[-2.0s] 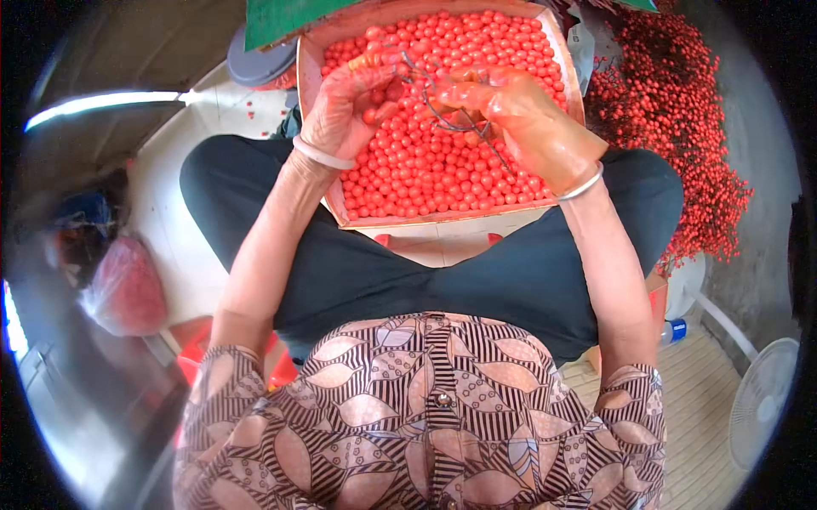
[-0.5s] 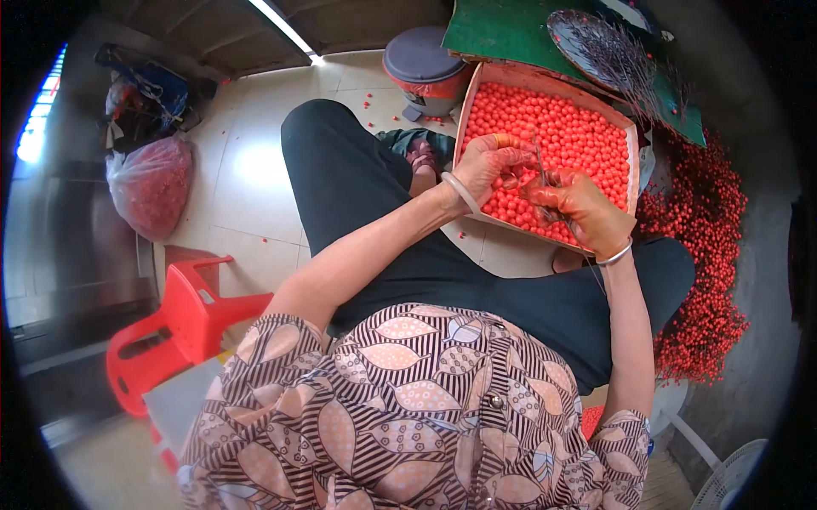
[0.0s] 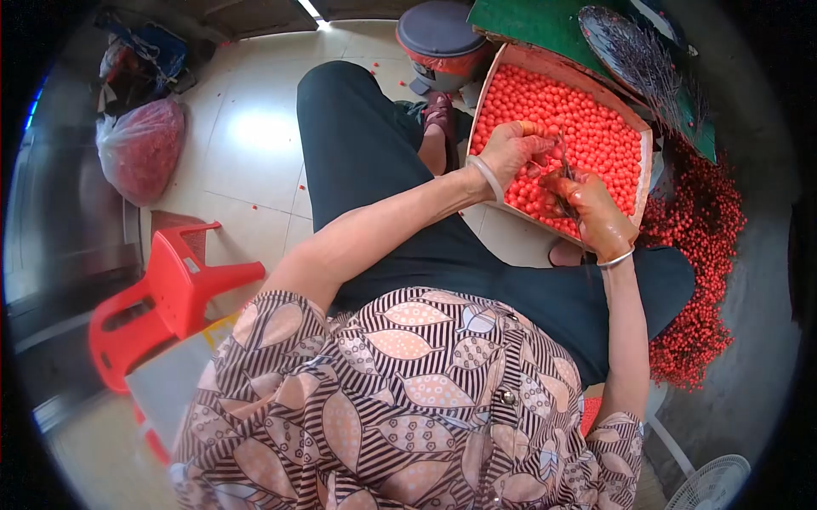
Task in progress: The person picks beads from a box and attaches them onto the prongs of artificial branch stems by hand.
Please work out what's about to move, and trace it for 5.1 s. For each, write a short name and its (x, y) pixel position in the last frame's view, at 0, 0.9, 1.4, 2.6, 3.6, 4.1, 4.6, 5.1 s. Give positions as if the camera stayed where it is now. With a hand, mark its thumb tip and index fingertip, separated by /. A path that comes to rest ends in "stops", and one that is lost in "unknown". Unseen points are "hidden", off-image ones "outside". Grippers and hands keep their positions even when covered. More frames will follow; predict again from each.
artificial branch stem with red beads: (563, 166) (582, 169) (589, 144) (582, 117) (553, 163) (554, 138) (547, 150) (550, 165)
dark green cloth: (428, 119) (428, 119) (428, 119) (428, 119) (319, 101) (346, 81) (361, 106) (358, 122)
left hand: (550, 146)/(555, 140) (539, 136)/(541, 136) (549, 72)/(558, 93) (380, 78)/(380, 77) (305, 132)/(298, 132) (367, 81)/(365, 76) (393, 161)/(392, 154) (405, 154)/(401, 148)
right hand: (554, 178)/(547, 185) (568, 159)/(563, 163) (597, 134)/(581, 129) (582, 113)/(582, 114) (559, 144)/(556, 145) (560, 126)/(554, 131) (551, 134)/(546, 137) (554, 144)/(548, 147)

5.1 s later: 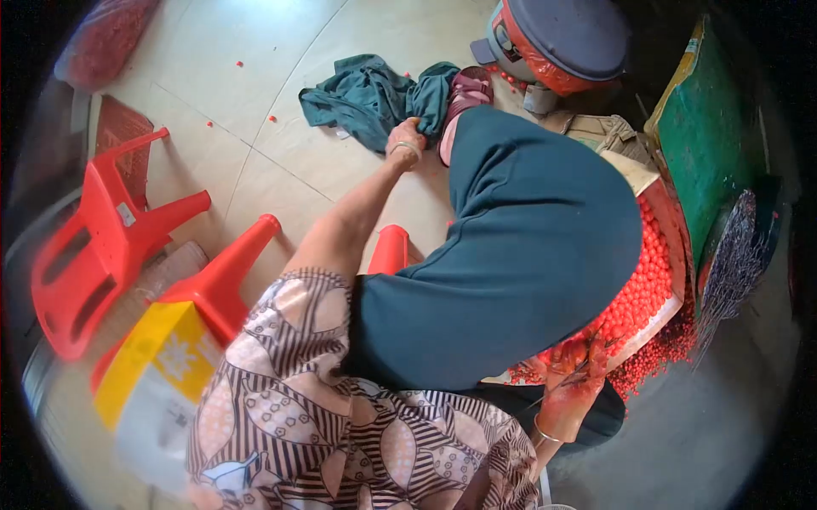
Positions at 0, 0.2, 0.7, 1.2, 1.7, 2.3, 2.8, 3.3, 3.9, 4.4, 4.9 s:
artificial branch stem with red beads: (581, 366) (574, 367) (561, 357) (582, 353) (583, 370) (584, 371) (636, 369) (646, 364) (641, 347) (637, 351) (632, 353)
dark green cloth: (380, 102) (385, 119) (385, 123) (438, 172) (500, 239) (500, 239) (500, 239) hidden hidden hidden hidden
left hand: (420, 135)/(417, 121) (435, 152)/(432, 135) (397, 157)/(387, 146) (383, 174)/(385, 173) (335, 187)/(338, 187) (335, 194)/(342, 191) (538, 177)/(534, 154) (642, 330)/(645, 322) (632, 328)/(634, 327) (627, 329)/(632, 325) (620, 331)/(625, 325)
right hand: (601, 348)/(595, 338) (594, 345)/(584, 342) (586, 343)/(575, 334) (601, 344)/(591, 324) (601, 363)/(597, 350) (601, 360)/(596, 344) (640, 365)/(635, 350) (630, 361)/(629, 351) (624, 345)/(622, 343) stops

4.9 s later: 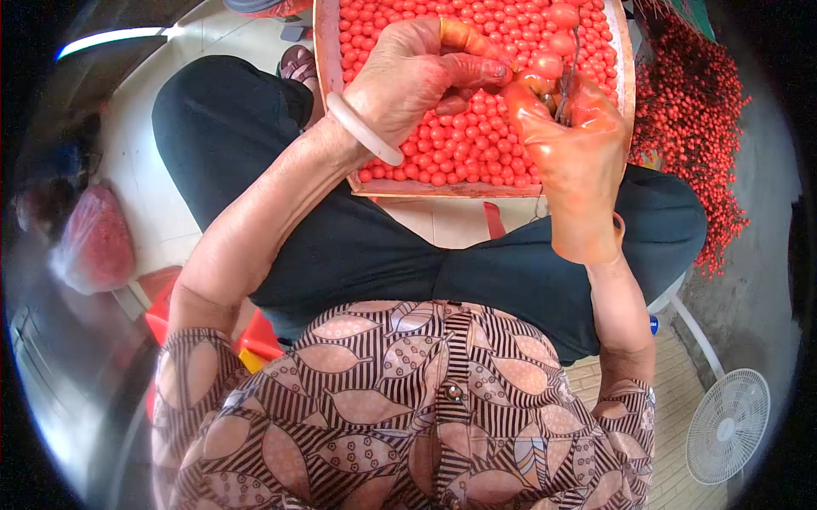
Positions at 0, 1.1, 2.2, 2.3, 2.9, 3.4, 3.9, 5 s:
artificial branch stem with red beads: (566, 79) (564, 55) (547, 69) (546, 72) (529, 85) (512, 95) (508, 84) (516, 91)
left hand: (497, 72)/(501, 61) (468, 34)/(489, 29) (475, 44)/(490, 33) (479, 46)/(494, 33) (494, 30)/(511, 47) (463, 52)/(477, 61) (455, 56)/(467, 59) (469, 55)/(482, 55)
right hand: (523, 91)/(522, 80) (541, 63)/(534, 69) (542, 62)/(515, 66) (561, 71)/(527, 70) (535, 101)/(503, 114) (517, 108)/(496, 121) (499, 105)/(500, 116) (496, 94)/(508, 95)

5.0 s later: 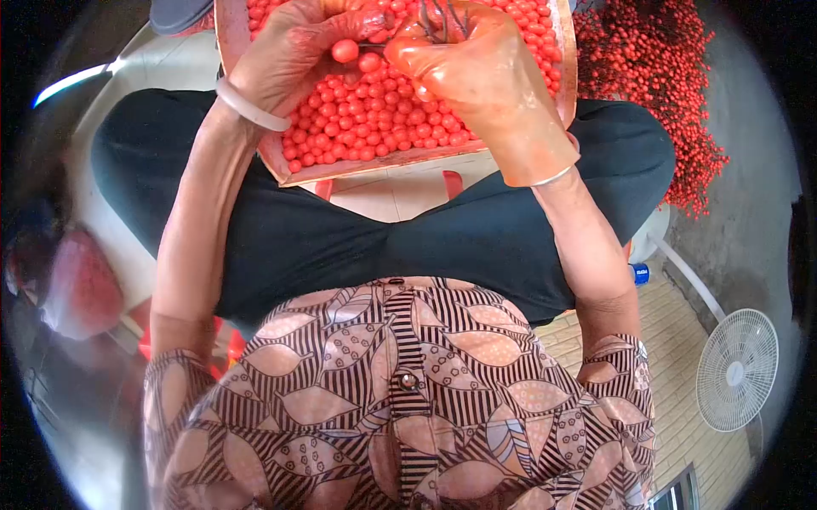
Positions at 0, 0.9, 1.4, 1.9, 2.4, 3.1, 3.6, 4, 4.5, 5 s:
artificial branch stem with red beads: (415, 36) (392, 16) outside (413, 15) (431, 34) (444, 36) (444, 16) (450, 8) (450, 1) (445, 2)
left hand: (355, 13)/(374, 11) outside (346, 14)/(358, 2) (391, 69)/(401, 29) (357, 63)/(386, 49) (303, 73)/(335, 50) (110, 99)/(91, 60) unknown
right hand: (389, 44)/(406, 42) (452, 13)/(421, 30) (442, 4)/(437, 11) (434, 23)/(432, 30) (463, 18)/(442, 23) (470, 21)/(452, 30) (456, 22)/(438, 37) (458, 17)/(442, 29) (457, 15)/(438, 30) (452, 14)/(434, 26)

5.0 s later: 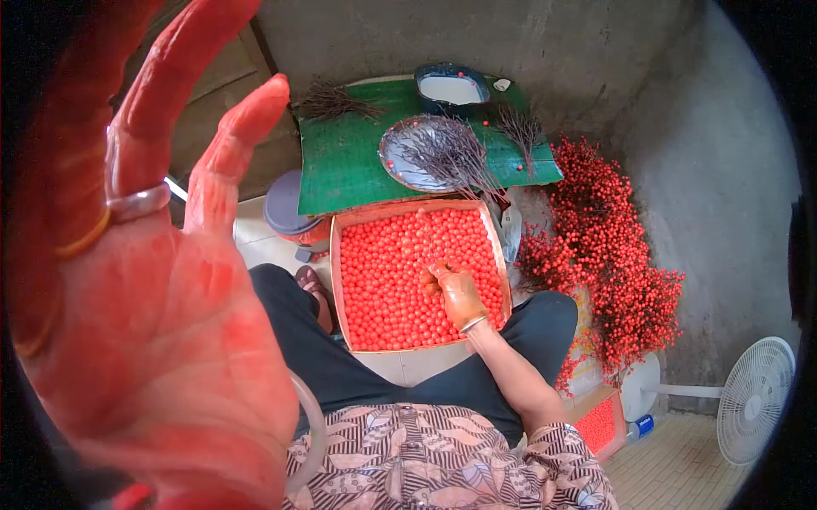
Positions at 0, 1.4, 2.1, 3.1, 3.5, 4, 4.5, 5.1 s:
artificial branch stem with red beads: (434, 261) (439, 257) (442, 255) (425, 287) (392, 298) (359, 303) (347, 299) (328, 306)
right hand: (437, 267)/(430, 273) (441, 263)/(432, 267) (444, 264)/(437, 267) (427, 281)/(420, 281) (401, 307)/(393, 299) (366, 307)/(362, 304) (357, 303)/(353, 303) (344, 319)/(340, 311)

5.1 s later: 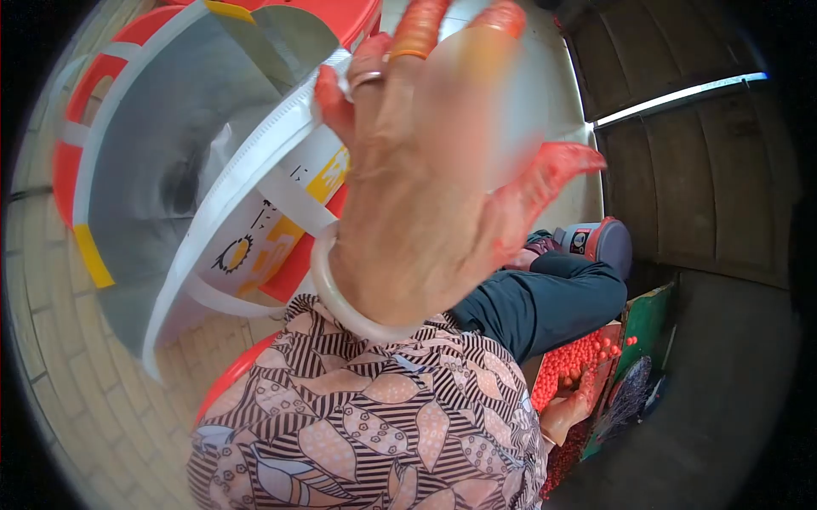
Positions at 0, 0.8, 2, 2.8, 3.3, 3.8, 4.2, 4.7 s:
artificial branch stem with red beads: (600, 357) (581, 420) (597, 431) (601, 427) (602, 422) (597, 423) (597, 425) (603, 418)
white and yellow tote bag: (211, 185) (529, 354) hidden hidden hidden hidden hidden hidden
left hand: (539, 135)/(505, 13) (614, 300)/(627, 289) (617, 430)/(595, 420) (610, 429)/(599, 419) (605, 413)/(607, 410) (606, 410)/(602, 410) (600, 414)/(596, 414) (605, 409)/(603, 407)
right hand: (591, 377)/(590, 364) (585, 413)/(579, 409) (588, 434)/(583, 434) (593, 429)/(589, 429) (598, 435)/(595, 424) (590, 423)/(585, 425) (591, 425)/(585, 427) (597, 429)/(595, 426)

